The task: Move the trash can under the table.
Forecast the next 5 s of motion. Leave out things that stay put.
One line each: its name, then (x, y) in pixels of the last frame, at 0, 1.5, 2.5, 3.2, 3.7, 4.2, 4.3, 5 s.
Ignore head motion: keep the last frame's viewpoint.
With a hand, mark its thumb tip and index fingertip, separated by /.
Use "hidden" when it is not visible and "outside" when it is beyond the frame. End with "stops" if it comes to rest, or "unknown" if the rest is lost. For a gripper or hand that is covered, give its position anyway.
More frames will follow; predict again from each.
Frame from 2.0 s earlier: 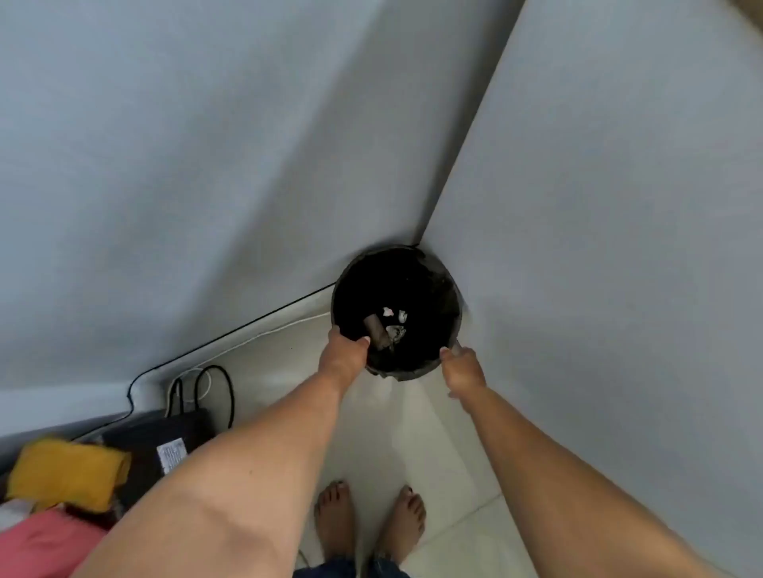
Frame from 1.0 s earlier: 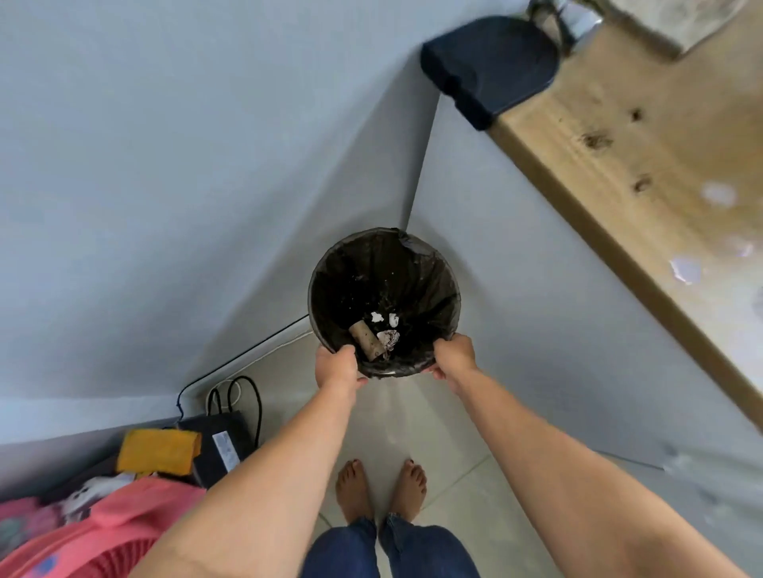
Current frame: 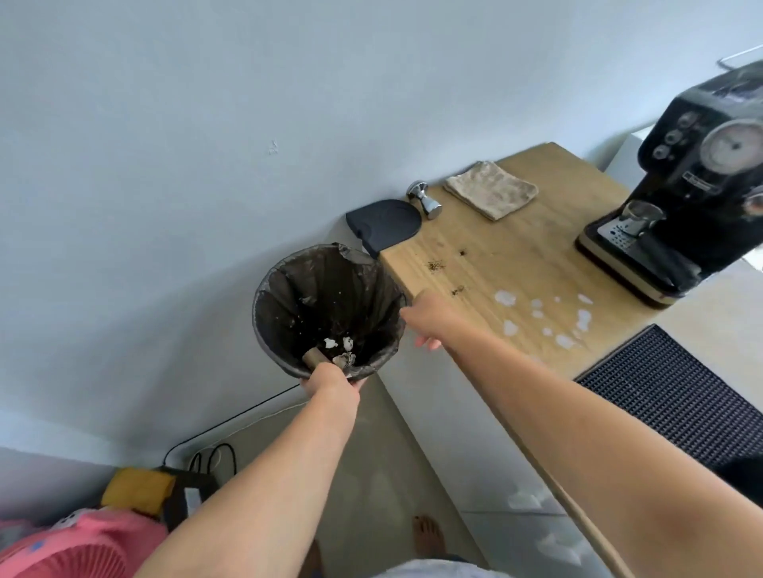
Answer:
black lined trash can: (330, 312) (315, 320) (331, 334) (339, 338) (337, 337) (342, 340) (341, 341) (337, 334)
beige cloth: (491, 189) (509, 203) (359, 259) (438, 263) (423, 251) (424, 274) (394, 291) (471, 192)
left hand: (325, 370)/(315, 370) (349, 370)/(329, 375) (352, 392)/(329, 395) (358, 401)/(326, 400) (334, 398)/(336, 393) (334, 398)/(336, 401) (337, 397)/(333, 398) (332, 398)/(325, 396)
right hand: (412, 314)/(414, 331) (504, 209)/(509, 191) (385, 267)/(377, 263) (432, 272)/(432, 255) (447, 239)/(437, 240) (409, 292)/(408, 270) (378, 307)/(373, 291) (475, 206)/(468, 203)

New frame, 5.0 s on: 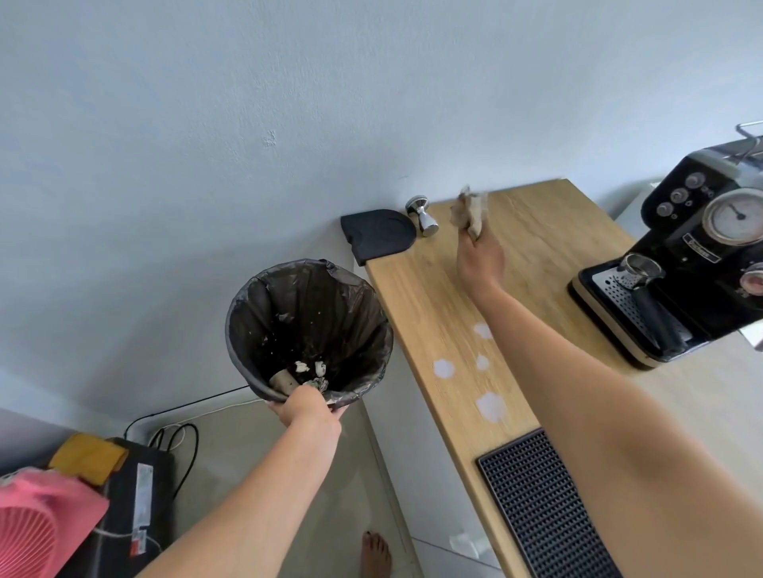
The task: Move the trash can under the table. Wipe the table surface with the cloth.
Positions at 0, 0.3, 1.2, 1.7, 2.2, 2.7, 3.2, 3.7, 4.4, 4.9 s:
black lined trash can: (310, 333) (310, 333) (294, 356) (313, 397) (326, 397) (324, 391) stops
beige cloth: (471, 212) (436, 271) (441, 271) (441, 271) (441, 271) (441, 271) (441, 271) (441, 271) (441, 274) (436, 262)
left hand: (289, 397)/(285, 393) (293, 392)/(285, 391) (280, 423)/(261, 407) (291, 441)/(282, 426) (306, 430)/(299, 418) (311, 420)/(307, 422) (291, 393)/(297, 383) (331, 304)/(344, 294) (390, 246)/(407, 243) (397, 233)/(416, 233)
right hand: (468, 227)/(463, 222) (399, 289)/(423, 263) (359, 354)/(358, 353) (360, 410)/(357, 409) (361, 413)/(360, 409) (358, 404)/(364, 398) (347, 382)/(351, 369) (382, 306)/(378, 288) (422, 289)/(435, 261) (431, 258)/(434, 252)

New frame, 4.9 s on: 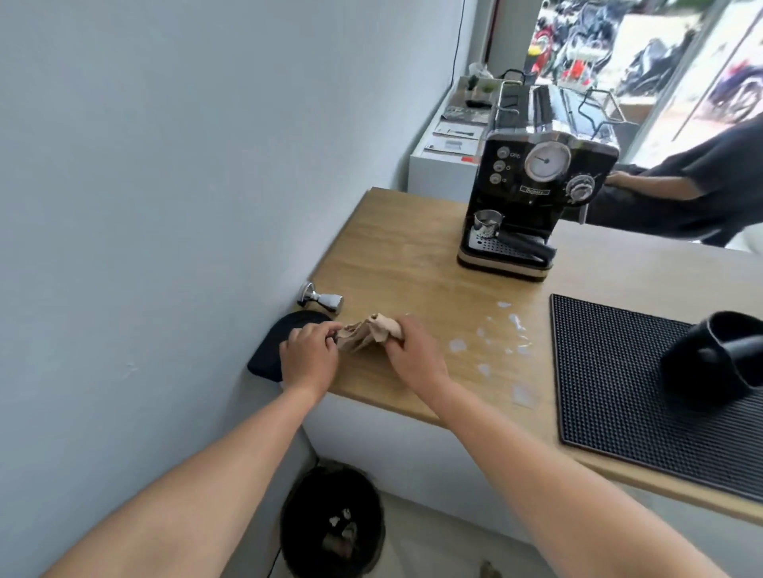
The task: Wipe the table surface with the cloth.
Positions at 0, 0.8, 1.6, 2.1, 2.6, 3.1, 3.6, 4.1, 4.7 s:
beige cloth: (367, 331) (499, 381) (514, 346) (499, 318) (460, 375) (450, 321) (482, 374) (428, 377) (509, 324)
left hand: (324, 340)/(338, 325) (399, 334)/(409, 320) (411, 328)/(401, 299) (400, 324)/(400, 298) (395, 323)/(394, 301) (391, 315)/(392, 295) (395, 328)/(392, 305) (385, 326)/(389, 303) (404, 309)/(399, 287)
right hand: (386, 338)/(382, 331) (551, 370)/(556, 356) (499, 338)/(522, 321) (478, 305)/(498, 290) (446, 381)/(447, 349) (425, 316)/(441, 294) (468, 378)/(472, 345) (399, 388)/(404, 352) (490, 316)/(506, 296)

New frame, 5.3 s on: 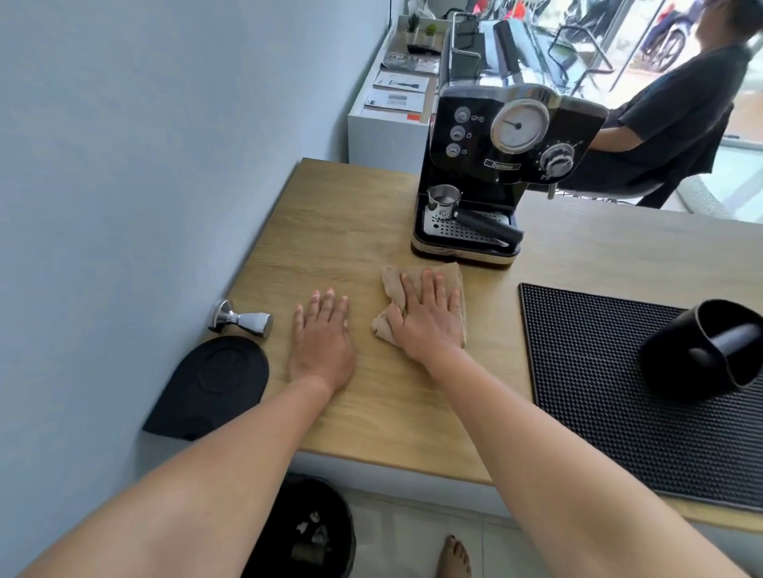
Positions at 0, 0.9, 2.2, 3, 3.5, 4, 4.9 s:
beige cloth: (421, 304) (369, 328) (302, 266) (376, 344) (331, 339) (419, 324) (441, 323)
left hand: (343, 320)/(340, 292) (317, 359)/(306, 325) (313, 339)/(303, 315) (315, 375)/(320, 360) (243, 391)/(207, 367) (244, 390)/(208, 368) (342, 357)/(324, 328)
right hand: (394, 303)/(409, 273) (343, 344)/(343, 306) (288, 282)/(274, 257) (375, 367)/(349, 336) (306, 362)/(298, 323) (397, 337)/(397, 299) (417, 331)/(425, 297)

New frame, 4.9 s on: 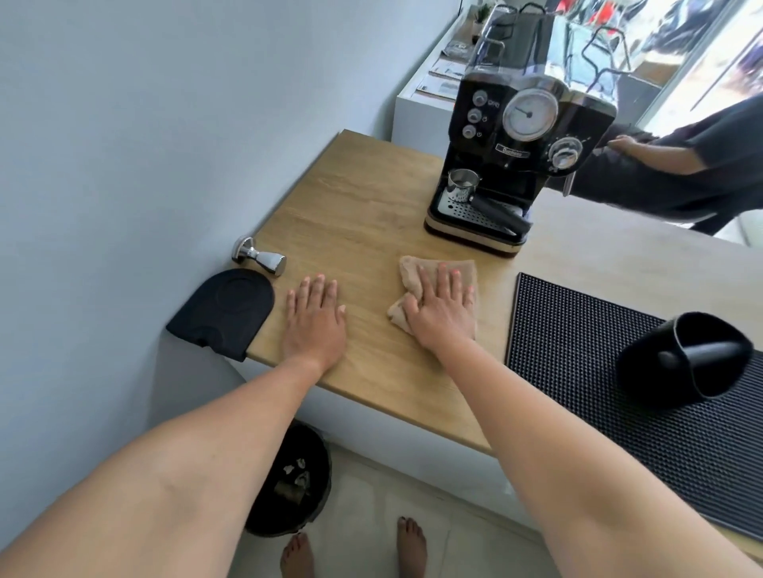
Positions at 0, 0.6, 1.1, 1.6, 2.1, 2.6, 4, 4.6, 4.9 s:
beige cloth: (434, 292) (464, 286) (413, 294) (264, 394) (207, 417) (200, 380) (290, 215) (327, 201) (340, 195)
left hand: (339, 304)/(329, 278) (336, 304)/(328, 279) (329, 293)/(325, 273) (242, 308)/(273, 338) (164, 387)/(176, 386) (151, 349)/(162, 346) (265, 180)/(263, 165) (305, 165)/(313, 151) (315, 157)/(325, 141)
right hand: (409, 294)/(425, 267) (444, 289)/(458, 264) (388, 299)/(393, 270) (261, 388)/(256, 399) (219, 335)/(201, 382) (228, 332)/(236, 334) (330, 190)/(331, 195) (360, 176)/(361, 174) (367, 169)/(371, 168)

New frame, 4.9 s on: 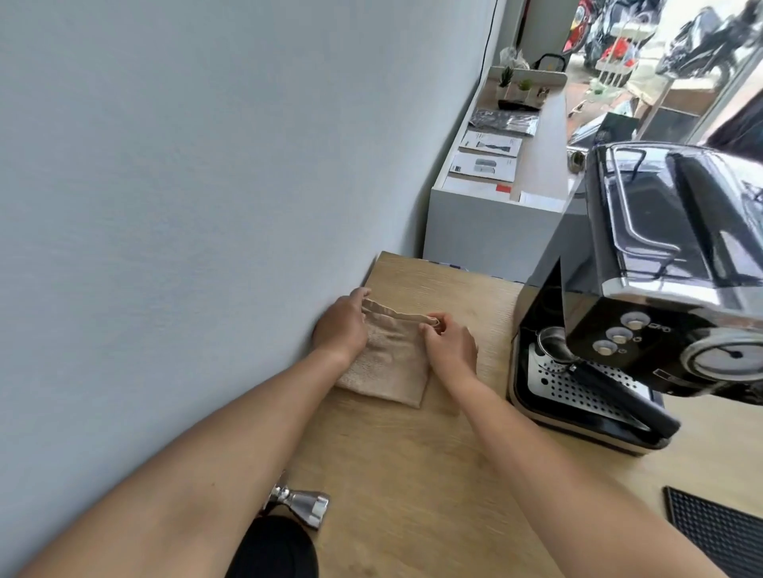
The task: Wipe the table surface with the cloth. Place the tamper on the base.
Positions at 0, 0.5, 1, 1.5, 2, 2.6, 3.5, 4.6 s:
metal coffee tamper: (298, 502) (298, 502) (298, 502) (298, 502) (298, 497) (295, 490) (372, 569) outside
black rubber tamping base: (274, 551) (274, 551) (274, 551) (274, 551) (272, 571) (270, 552) outside outside
left hand: (355, 313)/(365, 287) (380, 339)/(382, 316) (364, 339)/(377, 324) (301, 467)/(319, 453) outside outside outside outside
right hand: (422, 323)/(425, 316) (398, 345)/(409, 317) (404, 348)/(407, 330) (383, 468)/(373, 451) (302, 532)/(329, 483) (303, 530)/(315, 494) (380, 559)/(389, 574) outside

